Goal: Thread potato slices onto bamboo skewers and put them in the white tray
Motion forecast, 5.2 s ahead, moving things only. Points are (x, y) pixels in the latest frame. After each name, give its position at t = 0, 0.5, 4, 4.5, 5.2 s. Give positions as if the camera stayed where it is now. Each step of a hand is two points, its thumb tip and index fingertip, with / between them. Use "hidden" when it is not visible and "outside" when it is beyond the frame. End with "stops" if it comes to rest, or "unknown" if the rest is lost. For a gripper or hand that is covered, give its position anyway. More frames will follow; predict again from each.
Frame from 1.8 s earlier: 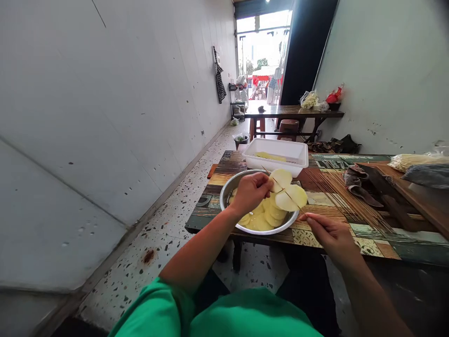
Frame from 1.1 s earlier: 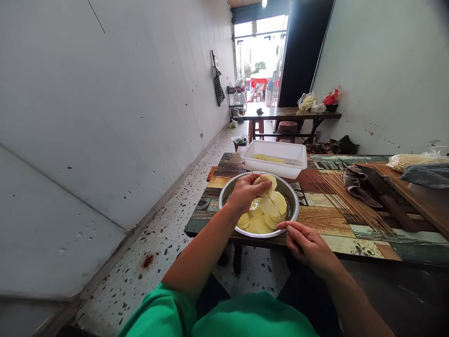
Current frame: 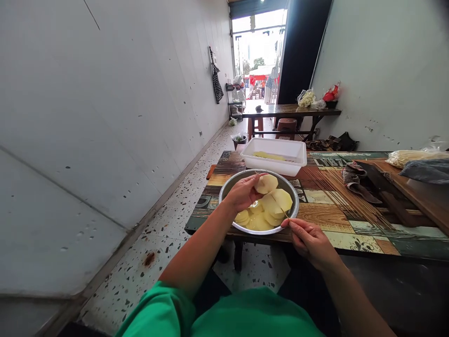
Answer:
bamboo skewer with potato slices: (281, 205) (308, 191) (298, 199) (292, 205) (284, 214)
potato slice: (266, 184) (301, 171) (289, 179) (282, 187) (272, 197)
left hand: (263, 173)/(268, 175) (264, 183)/(262, 179) (255, 212)/(257, 198) (262, 210)/(260, 208) (256, 172)/(251, 170)
right hand: (289, 221)/(280, 224) (313, 214)/(307, 212) (310, 221)/(304, 225) unknown

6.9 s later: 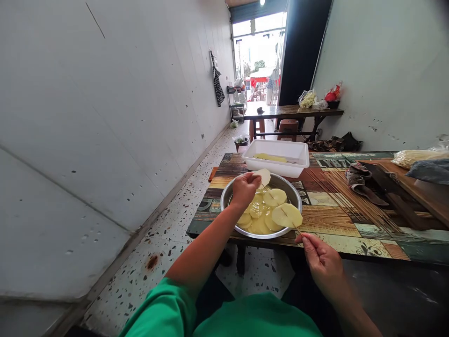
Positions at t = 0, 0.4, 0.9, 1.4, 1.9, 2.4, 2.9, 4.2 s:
potato slice: (275, 198) (276, 198) (276, 200) (276, 200) (278, 198) (279, 199) (279, 197) (281, 190)
small potato slice: (262, 177) (260, 179) (262, 181) (264, 178) (259, 176) (261, 177) (262, 176) (270, 173)
right hand: (302, 238)/(295, 242) (306, 238)/(297, 243) (303, 248)/(298, 243) (302, 249)/(296, 246) (307, 240)/(302, 245) stops

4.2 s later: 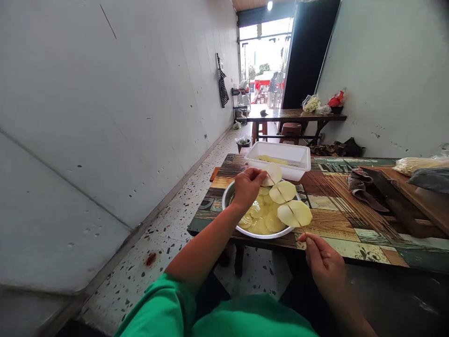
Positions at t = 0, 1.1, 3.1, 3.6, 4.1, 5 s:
bamboo skewer: hidden hidden hidden hidden (340, 203) (273, 218)
potato slice: hidden hidden hidden hidden (263, 201) (258, 188)
left hand: (269, 174)/(266, 176) (267, 174)/(267, 177) (265, 235)/(272, 215) (271, 232)/(271, 221) (258, 201)/(258, 204) (256, 192)/(246, 191)
right hand: (305, 239)/(298, 240) (299, 235)/(294, 242) (336, 201)/(339, 198) unknown

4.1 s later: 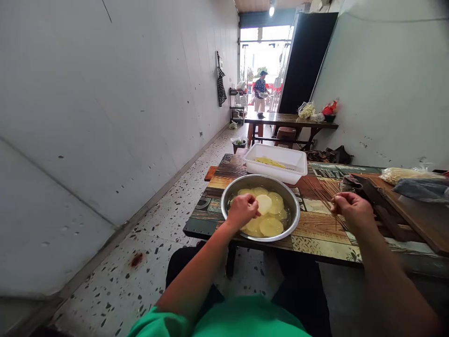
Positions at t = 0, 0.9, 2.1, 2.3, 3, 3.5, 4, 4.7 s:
bamboo skewer: (335, 208) (273, 220) (274, 220) (280, 223) (282, 223) (277, 222) (281, 219) (281, 220)
potato slice: (262, 203) (259, 190) (264, 193) (266, 191) (262, 195) (263, 196) (269, 192) (271, 193)
left hand: (257, 203)/(258, 206) (257, 194)/(247, 193) (263, 197)/(258, 197) (267, 199)/(256, 198) (267, 195)/(262, 194) (267, 196)/(260, 195) (271, 189)/(266, 188) (272, 191)/(269, 191)
right hand: (333, 193)/(333, 199) (290, 251)/(281, 238) (290, 254)/(281, 241) (294, 248)/(281, 243) (299, 247)/(285, 248) (296, 255)/(288, 244) (297, 249)/(290, 244) (291, 245)/(286, 247)

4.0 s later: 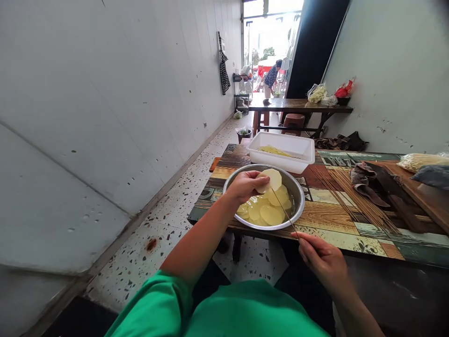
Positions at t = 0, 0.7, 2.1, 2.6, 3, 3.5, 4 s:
bamboo skewer: (283, 209) (284, 210) (285, 209) (292, 196) (314, 192) (292, 209) (284, 210)
potato slice: (271, 181) (273, 182) (279, 186) (294, 195) (318, 200) (299, 221) (292, 224)
left hand: (273, 178)/(268, 178) (274, 180)/(272, 180) (278, 183)/(273, 185) (295, 196)/(291, 200) (279, 206)/(274, 199) (266, 178)/(258, 178) (262, 169)/(256, 168)
right hand: (299, 240)/(293, 234) (294, 235)/(289, 237) (294, 232)/(286, 233) (304, 221)/(297, 225) (320, 215)/(313, 219) (308, 235)/(302, 243) (301, 238)/(294, 247)

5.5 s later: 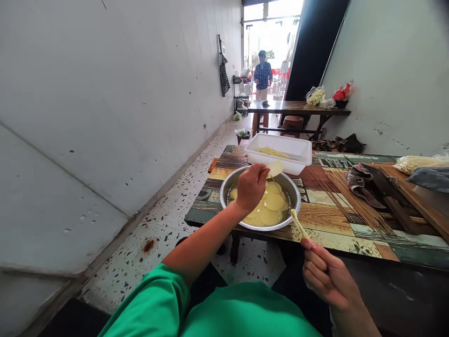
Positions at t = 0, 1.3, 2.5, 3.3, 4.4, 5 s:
potato slice: (298, 225) (295, 226) (292, 216) (294, 223) (291, 212) (293, 210)
potato slice: (274, 169) (267, 171) (265, 166) (272, 172) (278, 177) (287, 186)
left hand: (267, 171)/(266, 171) (265, 172)/(265, 169) (262, 162)/(260, 163) (271, 169)/(268, 173) (274, 176)/(273, 183) (285, 184)/(281, 188)
right hand: (309, 243)/(304, 252) (307, 237)/(303, 246) (298, 233)/(292, 235) (298, 241)/(293, 248) (294, 226)/(289, 232) (300, 224)/(294, 228)

